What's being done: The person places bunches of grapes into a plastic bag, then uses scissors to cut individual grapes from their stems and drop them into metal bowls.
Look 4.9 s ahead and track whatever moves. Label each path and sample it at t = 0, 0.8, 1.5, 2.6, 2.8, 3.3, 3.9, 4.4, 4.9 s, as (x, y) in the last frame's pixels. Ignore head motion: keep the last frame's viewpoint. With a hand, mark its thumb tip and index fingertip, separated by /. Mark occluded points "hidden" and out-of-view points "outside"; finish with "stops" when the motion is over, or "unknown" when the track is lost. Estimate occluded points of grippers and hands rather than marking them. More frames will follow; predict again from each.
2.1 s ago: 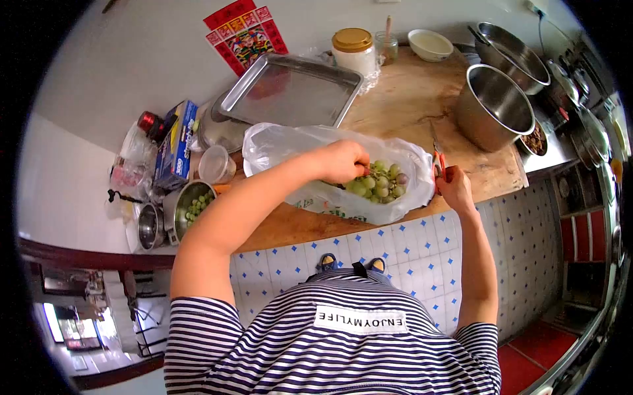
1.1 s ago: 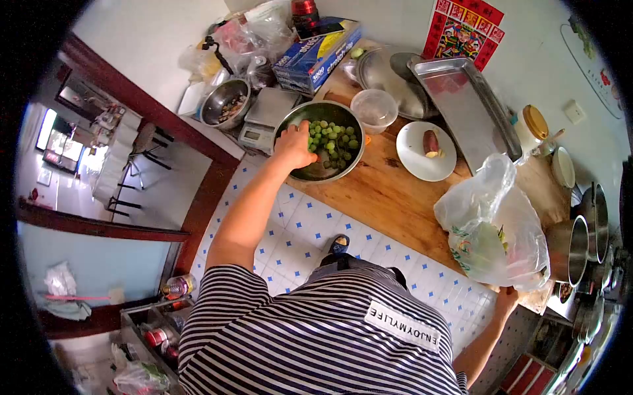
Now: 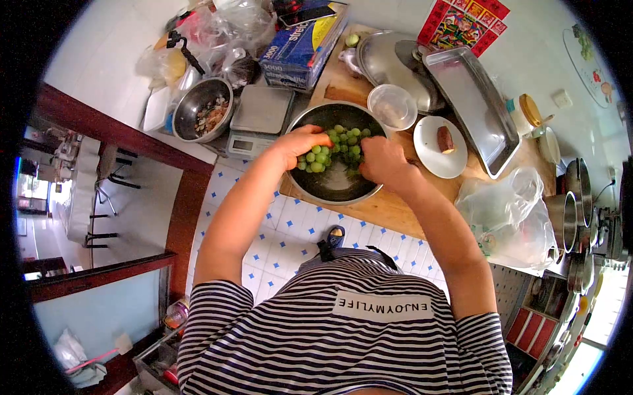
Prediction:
white plastic bag: (504, 219) (504, 219) (504, 219) (504, 219) (515, 230) (525, 238) (508, 216) (536, 234) (545, 250)
steel bowl: (336, 154) (360, 150) stops
long bunch of green grapes: (334, 148) (359, 132) (564, 221) (509, 211) (523, 222) (527, 220) (527, 220) (527, 220) (527, 232)
single green grape: hidden (323, 187) hidden hidden hidden hidden hidden (512, 236) (533, 278)
left hand: (330, 144)/(326, 134) (305, 113)/(331, 116) (584, 210)/(576, 219) (502, 192)/(496, 181) (512, 208)/(506, 197) (547, 205)/(553, 193) (318, 175)/(318, 168) (532, 255)/(534, 247) (551, 242)/(561, 230)
right hand: (367, 165)/(370, 158) (424, 111)/(421, 118) (596, 246)/(588, 249) (528, 241)/(528, 238) (535, 256)/(544, 236) (551, 255)/(560, 232) (543, 258)/(551, 238) (541, 269)/(552, 251) (540, 277)/(548, 268)

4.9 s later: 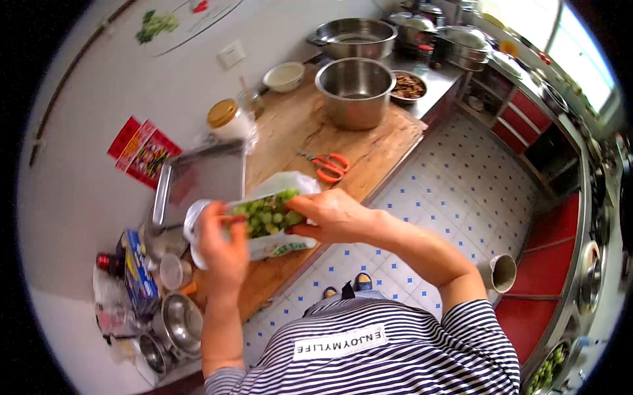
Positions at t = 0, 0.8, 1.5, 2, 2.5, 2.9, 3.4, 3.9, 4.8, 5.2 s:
white plastic bag: (259, 219) (455, 259) (617, 257) hidden (606, 297) hidden hidden hidden (602, 297) (602, 293)
long bunch of green grapes: (265, 214) (374, 214) (581, 243) (610, 249) (604, 297) (598, 315) (599, 312) (601, 307) (601, 298) (602, 294)
single green grape: (294, 240) (418, 196) (583, 282) (585, 298) stops
bunch of green grapes: hidden hidden hidden hidden (561, 353) (561, 353) (563, 351) hidden (602, 311) (599, 321)
left hand: (236, 222)/(222, 204) (285, 137)/(288, 171) (609, 210)/(604, 217) unknown
right hand: (296, 232)/(295, 209) (440, 226)/(448, 206) (594, 275)/(591, 280) (604, 282)/(597, 286) unknown

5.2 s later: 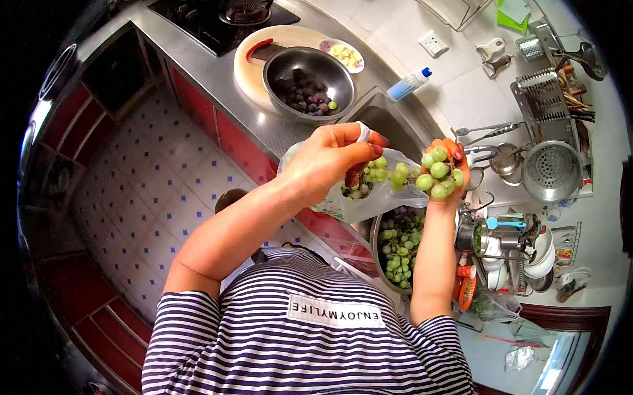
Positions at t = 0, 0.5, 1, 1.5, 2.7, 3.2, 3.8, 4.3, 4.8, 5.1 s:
white plastic bag: (361, 188) (334, 177) (321, 173) (324, 175) (399, 181) (393, 187) (391, 187) (393, 187) (378, 189) (389, 183)
long bunch of green grapes: (364, 178) hidden hidden hidden hidden (390, 176) (391, 182) (391, 178) (395, 178) (397, 177)
bunch of green grapes: (423, 174) (433, 169) (426, 162) (419, 159) (343, 180) (391, 191) (391, 195) (391, 192) hidden hidden
small bunch of green grapes: hidden hidden hidden hidden hidden hidden (410, 254) (447, 239) (382, 173) (324, 171)
left hand: (376, 147)/(385, 147) (378, 160)/(384, 155) (396, 173)/(399, 156) (386, 156)/(395, 154) (367, 151)/(372, 136) (371, 148)/(365, 133) (369, 144)/(371, 135) (368, 148)/(376, 141) (363, 146)/(375, 140) (362, 144)/(370, 137)
right hand: (462, 146)/(460, 160) (474, 149)/(472, 159) (456, 130)/(456, 143) (458, 128)/(458, 137) (354, 162)/(357, 164) (414, 206)/(415, 195) (414, 250)/(414, 252) (471, 237)/(469, 234) (404, 156)/(406, 150) (323, 174)/(326, 169)

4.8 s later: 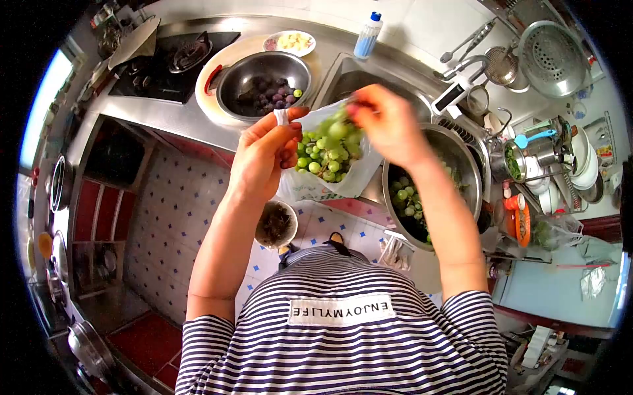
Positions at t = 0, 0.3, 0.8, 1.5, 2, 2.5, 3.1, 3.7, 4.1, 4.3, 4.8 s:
white plastic bag: (331, 158) (350, 146) (352, 150) (349, 149) (333, 152) (313, 164) (338, 144) (348, 147) (348, 145) (347, 145) (338, 148)
long bunch of green grapes: (352, 137) (355, 136) (359, 137) (356, 139) (337, 140) (335, 137) (333, 133) (358, 134) (360, 131) (358, 130) (343, 133)
small bunch of green grapes: (338, 138) (295, 160) (339, 156) (335, 155) (324, 157) hidden hidden hidden hidden hidden hidden
bunch of large green grapes: (449, 180) (449, 180) (449, 180) (454, 178) (485, 118) (348, 116) (313, 157) (330, 148) (330, 146) (329, 146) (322, 149)
bunch of purple grapes: (414, 159) (414, 159) (414, 159) (414, 159) (414, 159) (414, 159) (414, 159) (417, 155) (413, 154) (432, 151) (456, 137)
right hand: (352, 111)/(353, 103) (295, 164)/(297, 158) (468, 188)/(465, 181) (461, 178)/(464, 171) (513, 112)/(511, 92) (369, 101)/(360, 81) (299, 172)/(301, 170) (417, 164)/(429, 148) (408, 155)/(416, 148) (437, 142)/(430, 138) (473, 132)/(449, 116)

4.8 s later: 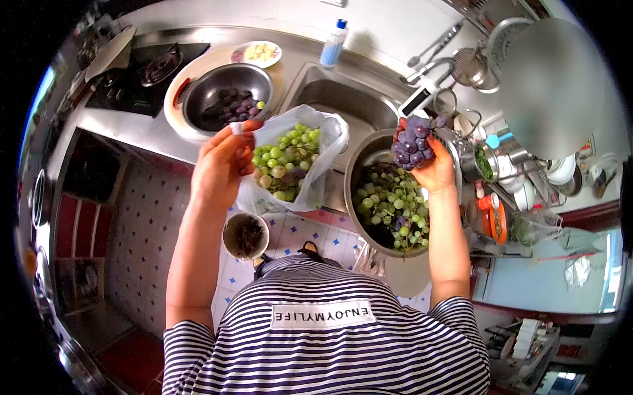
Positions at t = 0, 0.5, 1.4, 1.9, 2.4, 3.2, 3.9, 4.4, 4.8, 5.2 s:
white plastic bag: (290, 161) (273, 173) (306, 164) (303, 165) (273, 170) (297, 168) (303, 165) (286, 166) (267, 178) (281, 171)
long bunch of green grapes: (295, 146) (300, 145) (310, 144) (303, 144) (271, 150) hidden hidden hidden hidden hidden
bunch of purple grapes: (413, 142) (280, 142) (331, 158) (325, 164) (296, 170) (321, 164) (326, 164) (310, 165) (316, 166) (322, 167)
bunch of green grapes: (405, 188) (402, 187) (398, 187) (422, 167) (353, 117) (284, 152) (289, 152) (276, 156) hidden hidden
bunch of pale green grapes: (378, 205) (378, 205) (378, 205) (378, 205) (378, 205) (378, 205) (381, 195) (416, 139) (277, 151) (274, 165)
left hand: (244, 137)/(258, 124) (240, 137)/(250, 126) (229, 130)/(248, 126) (234, 134)/(250, 128) (234, 137)/(246, 126) (228, 140)/(245, 131) (224, 132)/(247, 129) (234, 140)/(247, 129) (231, 142)/(244, 130) (235, 136)/(247, 132)
right hand: (433, 135)/(408, 121) (285, 154)/(282, 126) (419, 191)/(418, 183) (454, 168)/(452, 162) (416, 102)/(418, 98) (364, 136)/(357, 129) (402, 192)/(404, 190) (443, 137)/(440, 137) (293, 135)/(292, 132) (303, 175)/(296, 162)

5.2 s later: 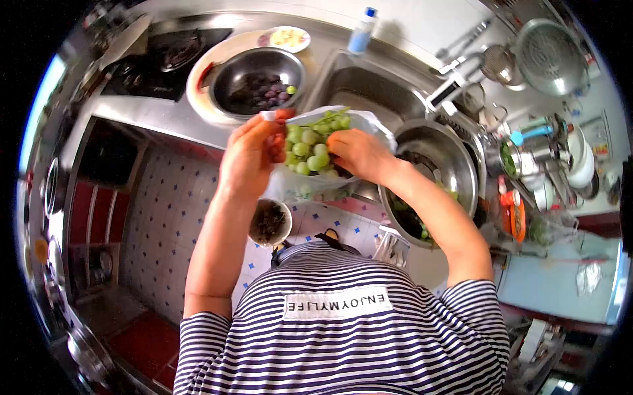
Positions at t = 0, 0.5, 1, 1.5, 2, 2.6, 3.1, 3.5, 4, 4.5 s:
white plastic bag: (324, 156) (336, 154) (337, 153) (331, 156) (314, 161) (315, 162) (311, 157) (320, 153) (327, 158) (330, 166)
bunch of purple grapes: (365, 155) (371, 156) (370, 156) (358, 156) (336, 166) (339, 164) (331, 166) (338, 162) (351, 163) hidden
sparse bunch of green grapes: (439, 218) (441, 214) (443, 203) (470, 139) (425, 104) (396, 90) (425, 100) (440, 101) (404, 100) (315, 136)
left hand: (276, 118)/(288, 114) (266, 113)/(287, 112) (266, 116)/(288, 114) (276, 122)/(289, 114) (276, 122)/(289, 116) (278, 123)/(292, 116) (280, 127)/(294, 122) (278, 131)/(292, 124) stops
right hand: (340, 161)/(333, 148) (455, 228)/(445, 220) (464, 201)/(460, 195) (507, 128)/(498, 119) (476, 69)/(456, 59) (435, 50)/(418, 46) (470, 68)/(452, 59) (490, 80)/(474, 69) (460, 65)/(439, 56) (332, 141)/(330, 137)

